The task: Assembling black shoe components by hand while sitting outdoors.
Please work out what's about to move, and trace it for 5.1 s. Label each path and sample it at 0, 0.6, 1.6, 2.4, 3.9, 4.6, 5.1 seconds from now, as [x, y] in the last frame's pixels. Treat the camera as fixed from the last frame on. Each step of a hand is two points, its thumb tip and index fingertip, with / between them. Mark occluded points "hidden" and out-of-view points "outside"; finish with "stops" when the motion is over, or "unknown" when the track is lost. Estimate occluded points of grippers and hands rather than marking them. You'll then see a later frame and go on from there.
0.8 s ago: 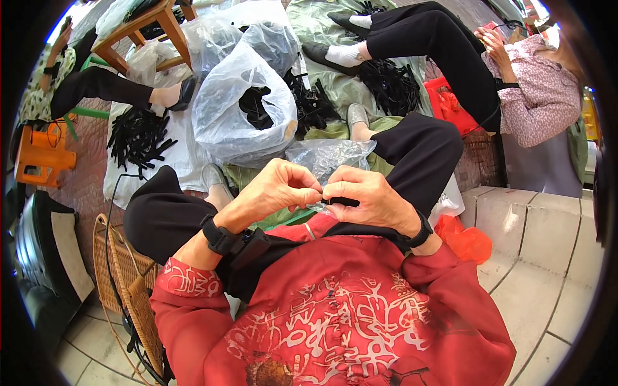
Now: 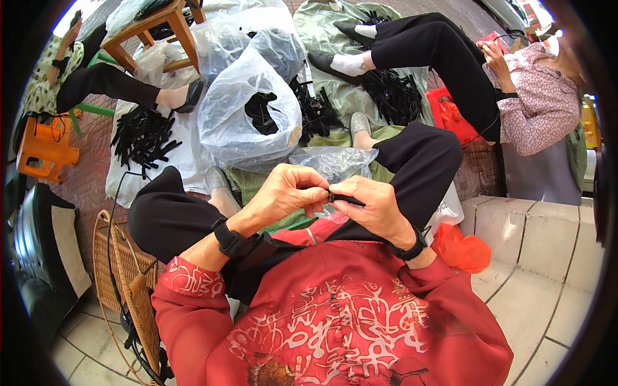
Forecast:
short black strap with small metal buckle: [345, 200] [330, 205] [346, 200] [351, 202] [348, 204] stops

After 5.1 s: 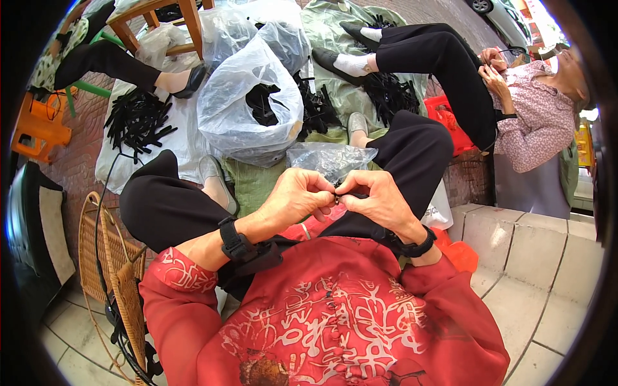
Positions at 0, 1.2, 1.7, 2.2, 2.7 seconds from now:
short black strap with small metal buckle: [346, 197] [334, 191] [330, 182] [330, 174] [330, 167]
left hand: [334, 196]/[335, 197] [325, 189]/[330, 191] [323, 179]/[331, 181] [331, 173]/[329, 175] [323, 169]/[322, 170]
right hand: [347, 197]/[341, 192] [338, 192]/[336, 186] [334, 183]/[333, 178] [329, 175]/[333, 170] [332, 169]/[327, 164]

